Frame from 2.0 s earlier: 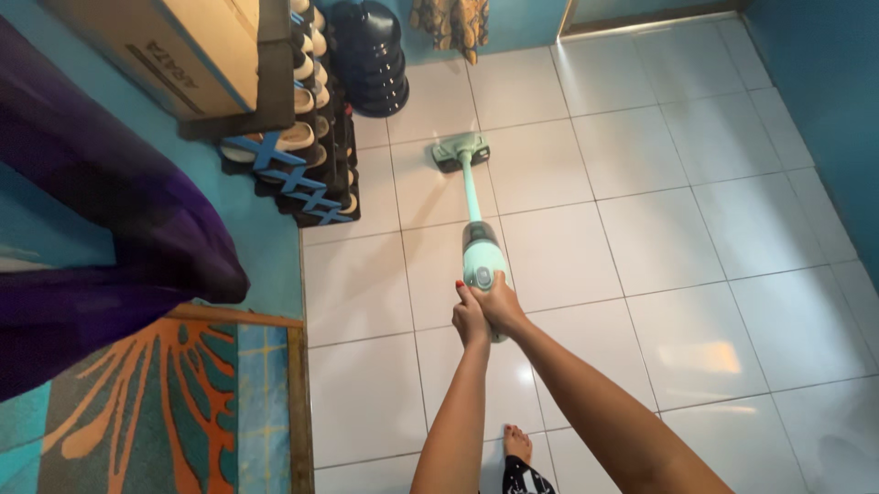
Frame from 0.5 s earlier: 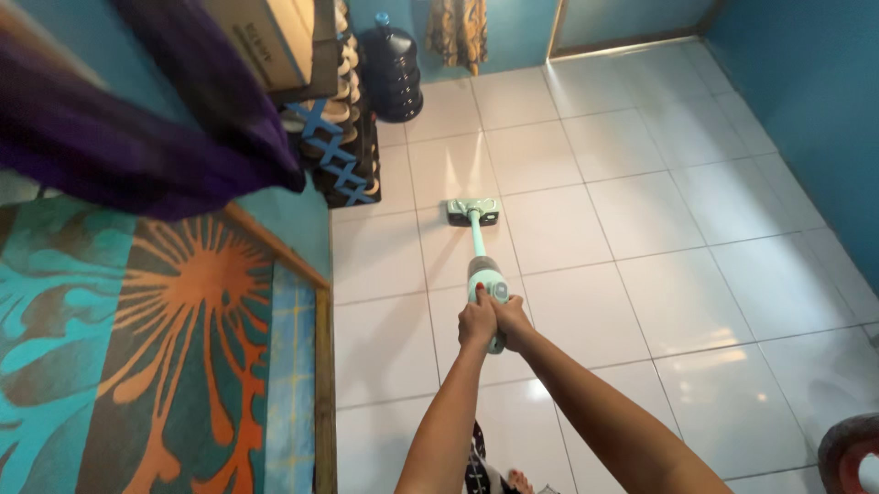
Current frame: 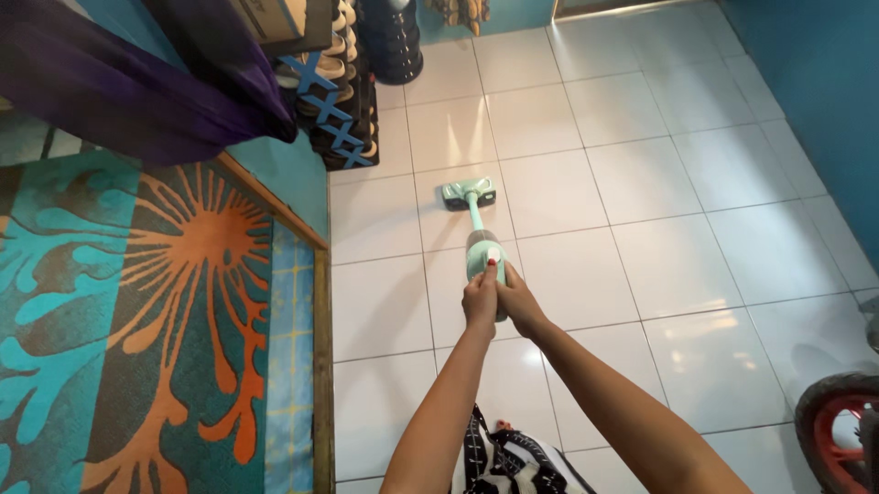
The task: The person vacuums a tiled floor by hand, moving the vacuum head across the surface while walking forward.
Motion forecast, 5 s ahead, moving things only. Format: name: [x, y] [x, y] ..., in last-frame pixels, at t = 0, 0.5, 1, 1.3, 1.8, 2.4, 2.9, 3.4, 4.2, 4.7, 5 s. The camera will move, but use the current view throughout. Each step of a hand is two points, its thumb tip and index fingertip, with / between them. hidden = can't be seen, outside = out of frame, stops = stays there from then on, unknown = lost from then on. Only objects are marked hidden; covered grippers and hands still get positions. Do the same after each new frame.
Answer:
mint green stick vacuum cleaner: [481, 242] [479, 217] [469, 183] [465, 170] [460, 150] [459, 148] [456, 200] [454, 244] [438, 190] [427, 157] [425, 156]
left hand: [488, 263]/[492, 274] [500, 238]/[503, 247] [496, 215]/[490, 225] [493, 203]/[487, 214] [488, 186]/[483, 196] [482, 186]/[476, 196] [483, 239]/[476, 244] [481, 283]/[472, 287] [465, 226]/[461, 236] [452, 195]/[447, 204] [450, 196]/[446, 205]
right hand: [488, 278]/[486, 267] [485, 248]/[483, 245] [480, 220]/[479, 207] [478, 207]/[479, 196] [473, 189]/[479, 177] [465, 193]/[472, 180] [466, 245]/[472, 227] [460, 292]/[462, 278] [446, 232]/[449, 220] [434, 202]/[441, 188] [432, 201]/[440, 190]

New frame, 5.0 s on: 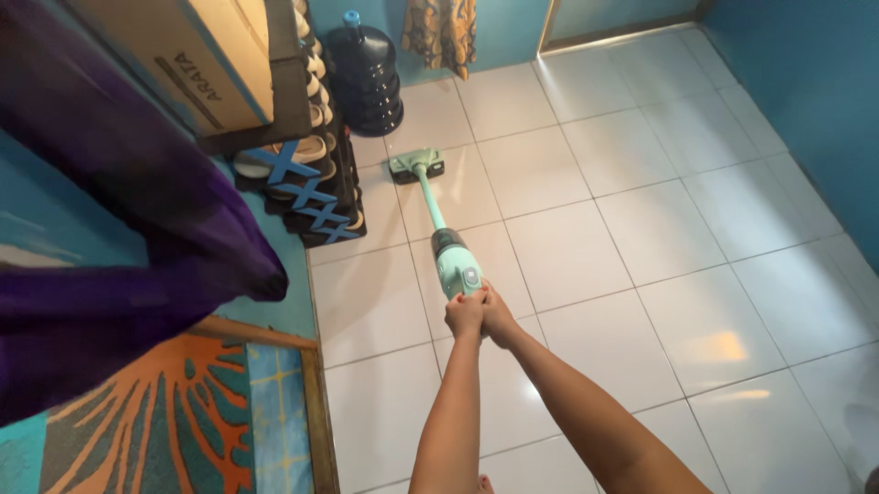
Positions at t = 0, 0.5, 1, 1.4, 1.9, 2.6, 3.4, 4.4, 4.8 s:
mint green stick vacuum cleaner: [445, 240] [462, 279] [493, 386] [511, 459] [499, 458] [484, 414] outside outside [483, 486]
left hand: [483, 289]/[475, 295] [505, 334]/[498, 336] [532, 429]/[516, 424] outside/[532, 490] outside [522, 488]/[514, 491] outside outside outside
right hand: [463, 300]/[467, 279] [487, 346]/[488, 319] [514, 445]/[514, 420] outside/[522, 479] outside/[513, 491] outside/[506, 474] outside outside outside

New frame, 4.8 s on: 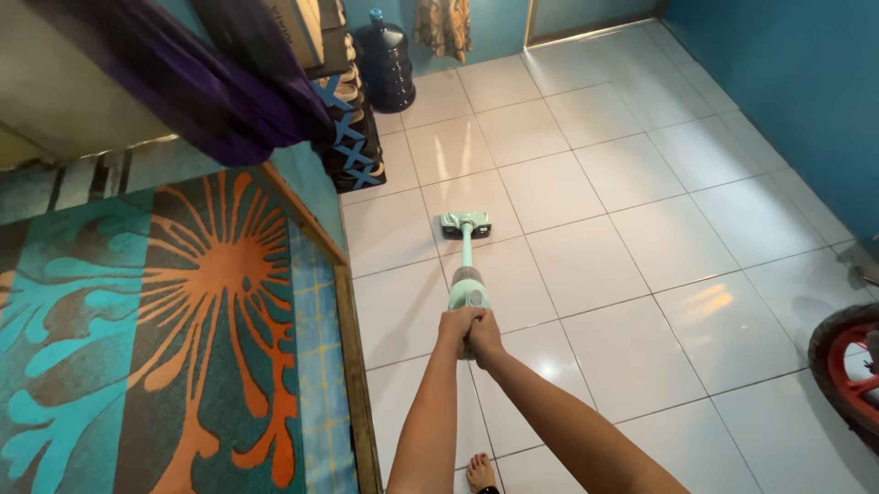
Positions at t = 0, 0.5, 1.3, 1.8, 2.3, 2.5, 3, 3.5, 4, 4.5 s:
mint green stick vacuum cleaner: [466, 277] [464, 252] [481, 186] [487, 175] [500, 202] [509, 227] [526, 283] [529, 309] [529, 268] [528, 221]
left hand: [481, 310]/[476, 318] [479, 284]/[472, 293] [502, 213]/[499, 221] [513, 203]/[510, 210] [529, 234]/[528, 242] [536, 260]/[535, 268] [557, 324]/[551, 330] [557, 339]/[546, 345] [561, 303]/[545, 309] [558, 253]/[547, 260]
right hand: [470, 319]/[468, 315] [467, 293]/[471, 289] [493, 228]/[494, 224] [504, 214]/[504, 213] [521, 244]/[520, 240] [528, 269]/[527, 266] [544, 332]/[542, 326] [539, 345]/[538, 339] [537, 310]/[535, 310] [541, 262]/[542, 261]

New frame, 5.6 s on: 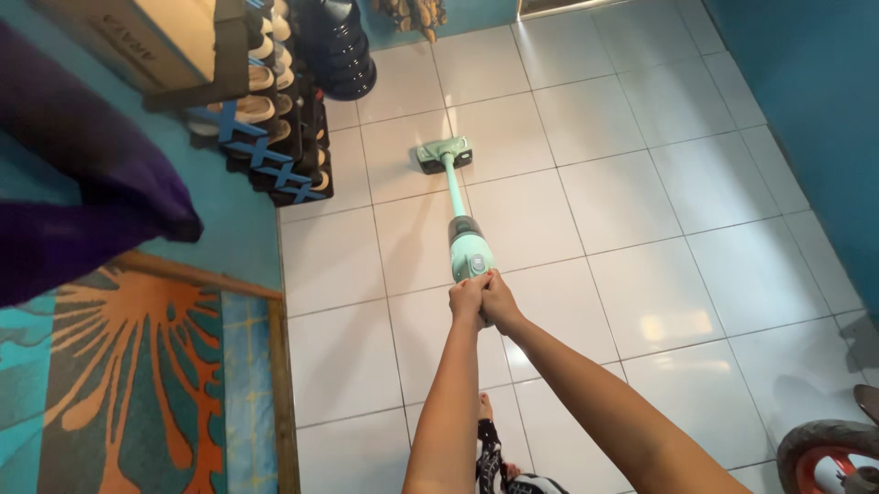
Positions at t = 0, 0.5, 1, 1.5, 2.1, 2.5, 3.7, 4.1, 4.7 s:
mint green stick vacuum cleaner: [463, 228] [455, 196] [457, 199] [469, 263] [476, 376] [474, 435] [481, 385] [496, 346] [492, 275]
left hand: [487, 273]/[484, 278] [482, 244]/[478, 251] [482, 247]/[478, 256] [500, 311]/[491, 315] [508, 425]/[498, 422] [510, 491]/[496, 482] [495, 455]/[488, 454] [518, 403]/[511, 404] [511, 328]/[507, 332]
right hand: [472, 285]/[477, 278] [467, 257]/[475, 245] [467, 260]/[473, 251] [483, 324]/[489, 317] [488, 430]/[493, 416] outside/[493, 480] [473, 440]/[485, 424] [495, 398]/[503, 386] [496, 329]/[503, 323]

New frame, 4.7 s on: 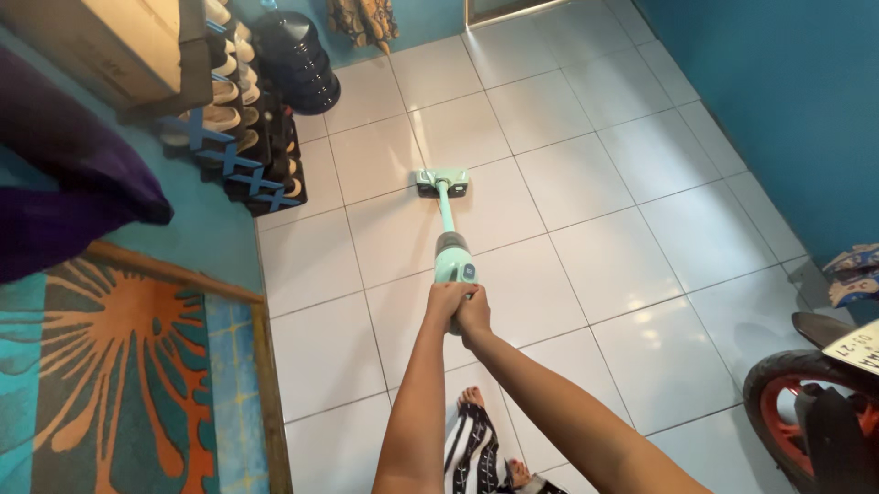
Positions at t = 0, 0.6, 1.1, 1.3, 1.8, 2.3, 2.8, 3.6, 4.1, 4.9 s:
mint green stick vacuum cleaner: [450, 243] [450, 197] [460, 168] [460, 155] [453, 139] [443, 117] [433, 93] [427, 75] [433, 86] [468, 135]
left hand: [472, 287]/[469, 293] [470, 228]/[473, 236] [483, 199]/[484, 208] [483, 185]/[480, 195] [479, 168]/[476, 178] [465, 145]/[461, 154] [454, 118]/[451, 127] [449, 99]/[446, 106] [458, 114]/[456, 125] [496, 161]/[492, 172]
right hand: [459, 291]/[467, 287] [467, 241]/[471, 236] [476, 210]/[478, 209] [474, 198]/[478, 197] [471, 179]/[475, 179] [455, 156]/[461, 155] [445, 130]/[451, 131] [443, 107]/[447, 107] [452, 122]/[457, 120] [490, 170]/[491, 171]

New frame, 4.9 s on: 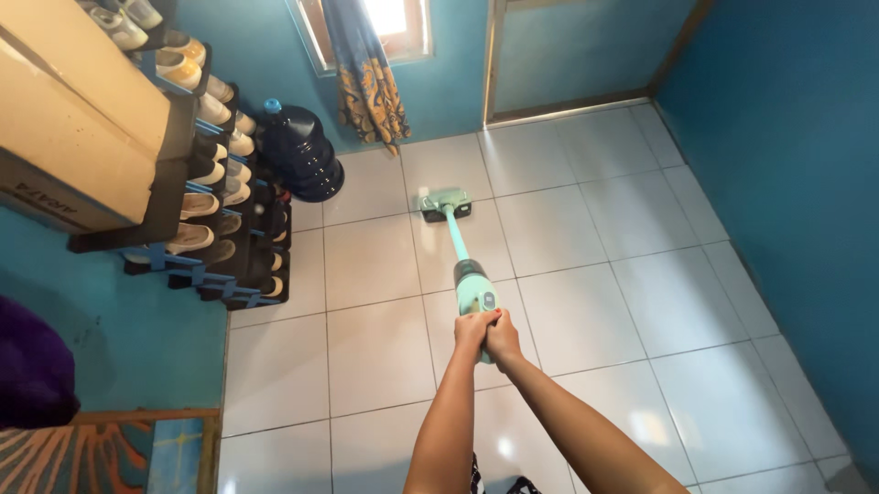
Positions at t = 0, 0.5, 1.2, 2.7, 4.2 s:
mint green stick vacuum cleaner: [468, 270] [477, 294] [456, 243] [481, 183] [502, 289]
left hand: [496, 312]/[491, 319] [498, 332]/[489, 339] [469, 282]/[463, 288] [506, 217]/[503, 226] [549, 333]/[522, 334]
right hand: [489, 316]/[491, 313] [486, 337]/[491, 332] [458, 286]/[467, 285] [498, 228]/[503, 226] [523, 326]/[516, 329]

